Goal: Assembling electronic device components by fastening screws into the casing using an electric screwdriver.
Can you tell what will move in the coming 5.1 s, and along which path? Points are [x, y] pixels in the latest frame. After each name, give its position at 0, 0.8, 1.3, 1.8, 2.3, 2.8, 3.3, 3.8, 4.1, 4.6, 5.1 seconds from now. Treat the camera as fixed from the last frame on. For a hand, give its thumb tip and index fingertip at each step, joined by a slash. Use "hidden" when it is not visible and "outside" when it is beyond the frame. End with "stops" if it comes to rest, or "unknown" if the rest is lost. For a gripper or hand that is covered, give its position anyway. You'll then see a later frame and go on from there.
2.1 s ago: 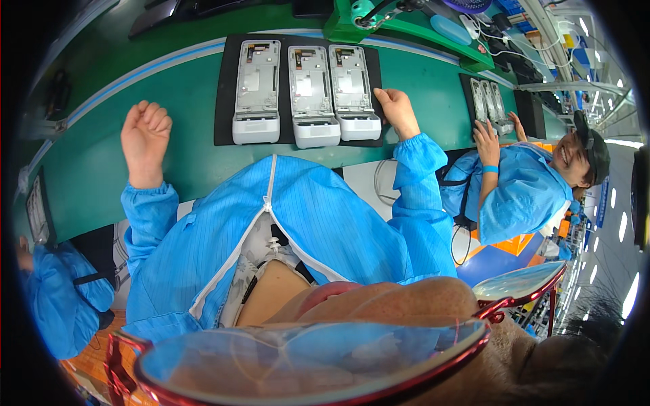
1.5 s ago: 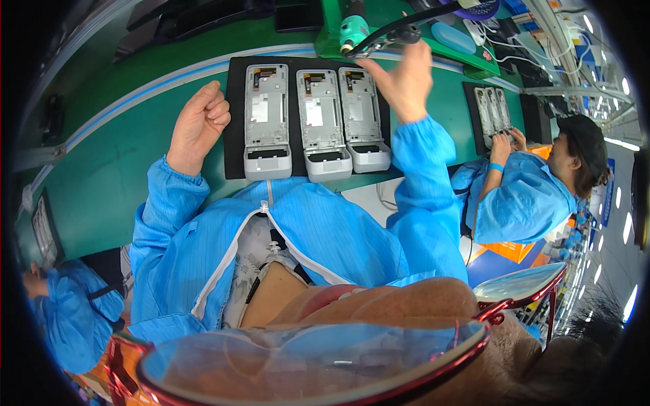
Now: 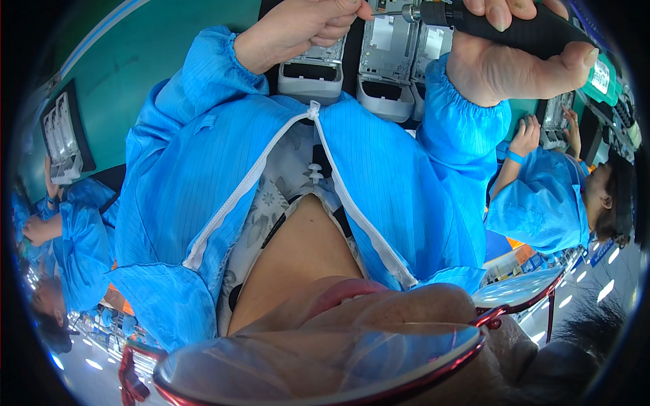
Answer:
black and green electric screwdriver: [518, 32] [522, 15] [528, 49] [516, 116] [508, 109] [503, 124] [494, 115] [501, 104] [498, 89] [506, 75] [498, 49]
left hand: outside/[366, 20] [365, 1]/[368, 30] outside/[370, 15] outside/[344, 9] [323, 2]/[314, 13] [327, 6]/[324, 18] [327, 7]/[324, 19] [342, 6]/[340, 21] [346, 15]/[353, 35] [347, 8]/[353, 34] [349, 6]/[352, 36]

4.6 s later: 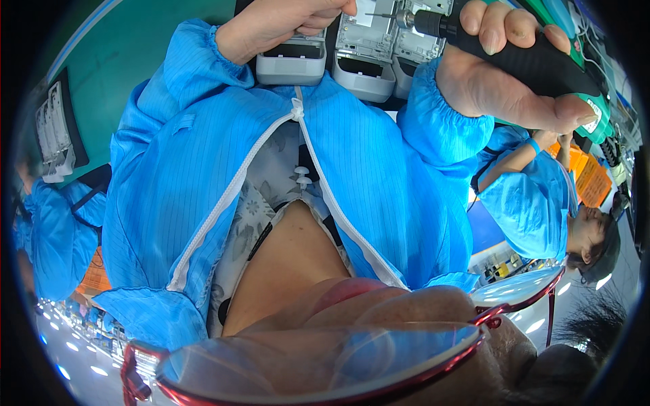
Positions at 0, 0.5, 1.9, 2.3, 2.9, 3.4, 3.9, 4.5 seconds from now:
black and green electric screwdriver: [523, 61] [518, 33] [502, 41] [512, 75] [481, 93] [469, 98] [478, 92] [452, 3]
left hand: outside/[353, 17] outside/[352, 19] outside/[348, 18] outside/[358, 7] outside/[359, 11] outside outside outside/[315, 9]
right hand: [586, 135]/[560, 40] [594, 102]/outside [591, 119]/outside [571, 141]/[544, 54] [515, 125]/[487, 68] [491, 134]/[470, 74] [514, 124]/[493, 63] [563, 83]/outside

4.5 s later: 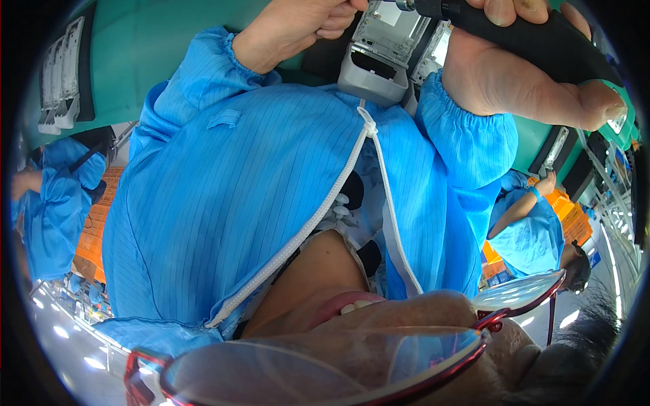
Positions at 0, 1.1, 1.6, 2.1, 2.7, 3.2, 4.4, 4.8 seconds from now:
black and green electric screwdriver: [538, 46] [549, 45] [520, 105] [508, 90] [502, 69] [558, 132] [559, 117] hidden
black tray with three white casings: [391, 46] [391, 46] [391, 46] [391, 46] [391, 46] [501, 97] [529, 58] [529, 58]
left hand: outside/[373, 6] outside/[387, 15] outside outside outside [449, 52]/[417, 26] [436, 28]/[402, 29] [133, 42]/[156, 56]

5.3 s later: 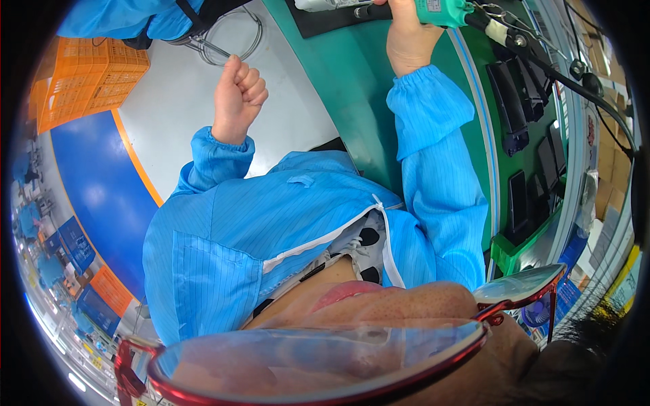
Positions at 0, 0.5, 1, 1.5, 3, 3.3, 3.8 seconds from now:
black and green electric screwdriver: [411, 8] [485, 215] [469, 310] [465, 311] [492, 310] [493, 315] [495, 306]
black tray with three white casings: [340, 10] [340, 10] [458, 256] [462, 274] stops
left hand: [234, 55]/[235, 83] [285, 14]/[278, 45] [450, 155]/[426, 164] [474, 152]/[453, 159] [466, 237]/[455, 248] [470, 242]/[458, 251] [472, 240]/[461, 249]
right hand: outside [487, 203]/[495, 191] [478, 305]/[483, 301] [473, 307]/[480, 303] [503, 323]/[515, 309] [502, 329]/[515, 315] [507, 319]/[518, 305]

